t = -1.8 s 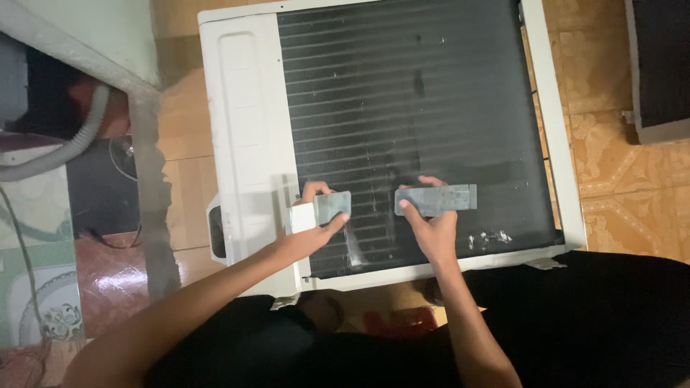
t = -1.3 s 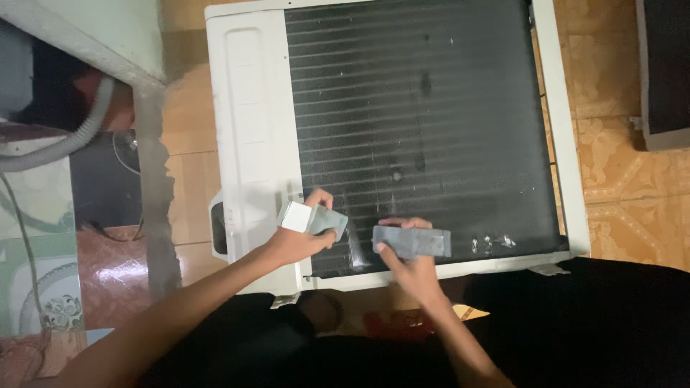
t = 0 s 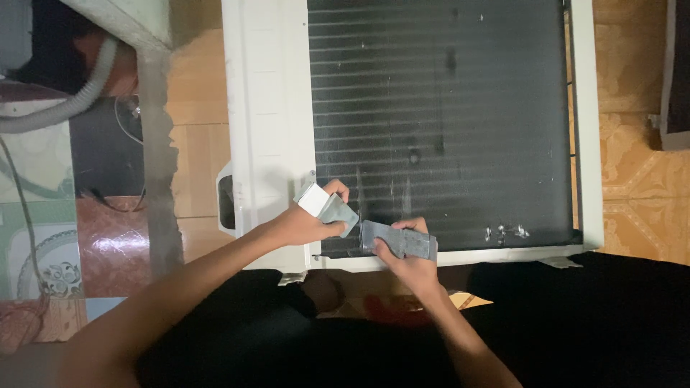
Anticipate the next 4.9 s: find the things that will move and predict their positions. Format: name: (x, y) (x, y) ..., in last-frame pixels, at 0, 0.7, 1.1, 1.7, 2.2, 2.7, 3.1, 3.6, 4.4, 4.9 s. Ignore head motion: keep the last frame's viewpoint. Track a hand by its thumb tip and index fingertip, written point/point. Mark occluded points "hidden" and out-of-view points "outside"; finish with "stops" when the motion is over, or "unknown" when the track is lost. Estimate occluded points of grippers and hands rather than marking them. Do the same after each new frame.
right hand: (376, 243)/(394, 231) (375, 240)/(391, 230) (374, 243)/(387, 230) (379, 238)/(390, 227) (382, 233)/(395, 222) (376, 235)/(391, 225) (370, 237)/(386, 227) (377, 236)/(395, 223) (369, 232)/(386, 220) (380, 229)/(392, 218)

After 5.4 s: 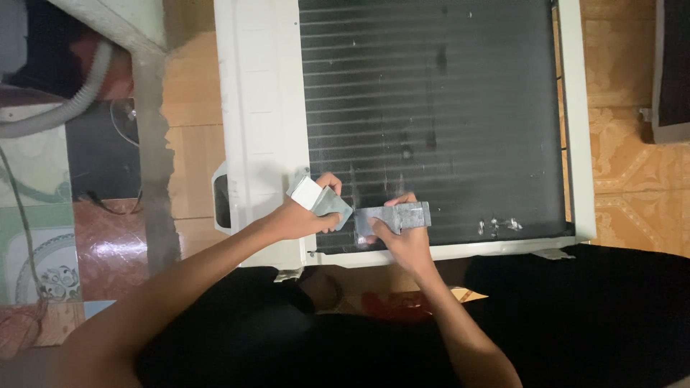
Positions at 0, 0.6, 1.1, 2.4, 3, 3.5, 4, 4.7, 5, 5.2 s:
bent metal plate with white end: (321, 203) (321, 201) (321, 201) (319, 198) (318, 196) (318, 197) (315, 195) stops
gray metal plate: (392, 218) (392, 217) (396, 214) (395, 213) (390, 205) (389, 200) (387, 193) (387, 195) (387, 194) (398, 198)
left hand: (334, 216)/(336, 197) (333, 215)/(336, 195) (334, 216)/(336, 195) (336, 212)/(336, 192) (335, 212)/(335, 191) (334, 212)/(336, 192) (335, 203)/(335, 186) (334, 198)/(330, 181) stops
right hand: (374, 221)/(387, 208) (373, 220)/(384, 206) (377, 215)/(388, 205) (377, 215)/(389, 204) (374, 206)/(382, 193) (373, 203)/(382, 189) (372, 197)/(379, 182) (372, 196)/(379, 182) (369, 196)/(369, 187) (376, 193)/(381, 187)

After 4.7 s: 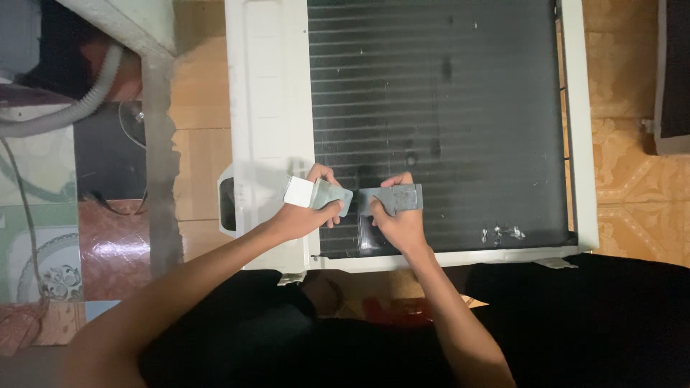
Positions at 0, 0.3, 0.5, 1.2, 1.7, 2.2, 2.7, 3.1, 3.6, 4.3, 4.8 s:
gray metal plate: (390, 199) (390, 198) (402, 202) (393, 198) (392, 197) (390, 195) (424, 218) (398, 235) (400, 236) (392, 237) (392, 233)
left hand: (338, 201)/(334, 185) (338, 200)/(336, 184) (339, 201)/(335, 183) (337, 201)/(333, 184) (336, 202)/(332, 184) (336, 202)/(332, 186) (337, 206)/(334, 189) (338, 218)/(336, 200) stops
right hand: (376, 200)/(382, 187) (372, 200)/(373, 191) (380, 197)/(385, 191) (377, 200)/(377, 190) (375, 198)/(375, 190) (373, 198)/(373, 188) (403, 217)/(408, 207) (382, 234)/(384, 223) (379, 241)/(381, 231) (376, 243)/(372, 233) (379, 236)/(373, 226)

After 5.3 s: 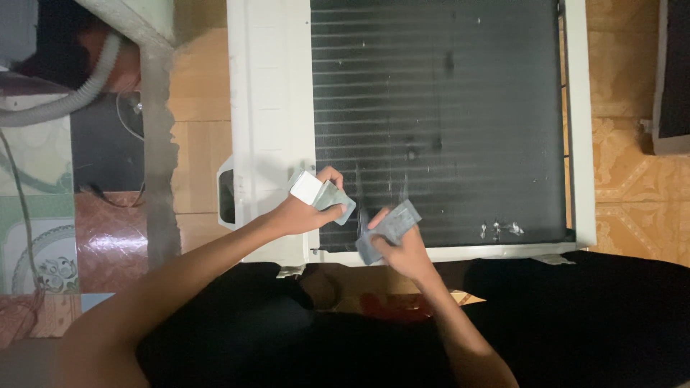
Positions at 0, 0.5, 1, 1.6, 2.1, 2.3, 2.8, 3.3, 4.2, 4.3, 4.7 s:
bent metal plate with white end: (322, 196) (313, 173) (360, 230) (358, 236) (353, 234) stops
gray metal plate: (388, 232) (440, 198) (484, 243) (441, 242) (440, 245) (438, 246) (437, 247) (444, 245) (439, 245) (448, 244) (440, 247)
left hand: (340, 208)/(338, 191) (335, 169)/(335, 161) (384, 256)/(381, 223) (376, 259)/(381, 228) (374, 256)/(378, 228) stops
right hand: (375, 237)/(370, 227) (427, 192)/(423, 181) (453, 241)/(469, 222) (415, 243)/(420, 234) (419, 242)/(424, 232) (417, 242)/(423, 236) (417, 239)/(424, 235) (421, 240)/(429, 235) (415, 245)/(425, 238) (423, 240)/(435, 233) (418, 243)/(426, 238)

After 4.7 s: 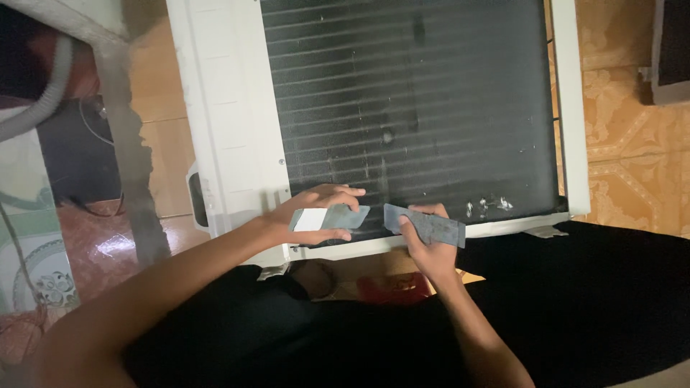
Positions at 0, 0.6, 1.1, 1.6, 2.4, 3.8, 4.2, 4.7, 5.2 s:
bent metal plate with white end: (329, 218) (329, 217) (329, 217) (329, 217) (329, 217) (287, 179) (285, 176) stops
gray metal plate: (425, 225) (422, 229) (429, 225) (426, 228) (425, 226) (386, 190) (379, 195) (375, 200) (382, 206)
left hand: (352, 239)/(356, 209) (350, 239)/(355, 210) (352, 240)/(356, 209) (350, 240)/(356, 210) (352, 239)/(357, 207) (307, 183)/(310, 172) (307, 175)/(308, 163) stops
right hand: (402, 223)/(410, 217) (401, 222)/(409, 215) (405, 218)/(415, 214) (405, 221)/(413, 216) (405, 220)/(410, 215) (360, 192)/(358, 182) (356, 199)/(353, 193) (356, 199)/(354, 193) (360, 203)/(363, 200)

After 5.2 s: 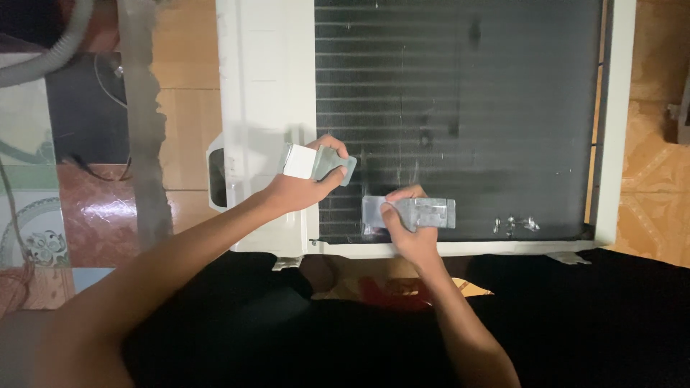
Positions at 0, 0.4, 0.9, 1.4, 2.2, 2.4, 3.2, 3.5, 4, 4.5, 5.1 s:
gray metal plate: (409, 212) (404, 214) (416, 211) (402, 227) (412, 223) (406, 229) (397, 231) (418, 225) (405, 228) (404, 227) (399, 219)
right hand: (386, 206)/(389, 203) (384, 210)/(384, 205) (394, 208)/(397, 203) (382, 218)/(382, 217) (392, 217)/(398, 216) (384, 223)/(389, 224) (380, 221)/(381, 222) (392, 215)/(402, 215) (385, 222)/(389, 220) (389, 216)/(390, 214) (380, 215)/(382, 209)

